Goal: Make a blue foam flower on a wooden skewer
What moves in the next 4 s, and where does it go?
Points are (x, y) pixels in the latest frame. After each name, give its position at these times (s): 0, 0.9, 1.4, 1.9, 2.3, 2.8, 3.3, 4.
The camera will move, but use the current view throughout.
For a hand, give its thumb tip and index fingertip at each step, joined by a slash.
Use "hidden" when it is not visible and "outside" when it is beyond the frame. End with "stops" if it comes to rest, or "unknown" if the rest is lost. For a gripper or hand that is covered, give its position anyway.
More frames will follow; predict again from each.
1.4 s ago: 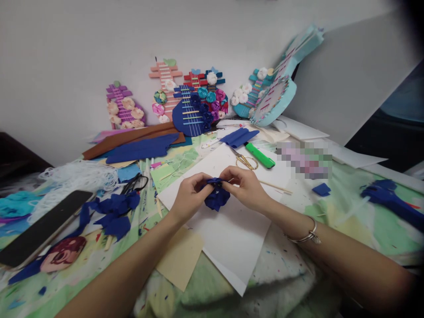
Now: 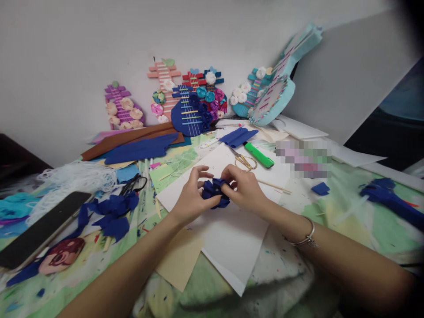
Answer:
blue foam flower: (216, 192) (217, 182) (216, 185) (217, 188) (215, 192) (215, 191) (216, 193) (218, 194)
left hand: (219, 195)/(210, 171) (216, 184)/(217, 176) (209, 180)/(214, 175) (207, 184)/(210, 189) (209, 186)/(208, 177) (208, 184)/(210, 178) (205, 185)/(211, 177) (206, 187)/(216, 173)
right hand: (226, 186)/(224, 183) (223, 181)/(222, 167) (221, 181)/(218, 178) (219, 181)/(218, 181) (216, 184)/(216, 185) (218, 184)/(217, 183) (219, 187)/(216, 184) (221, 188)/(216, 185)

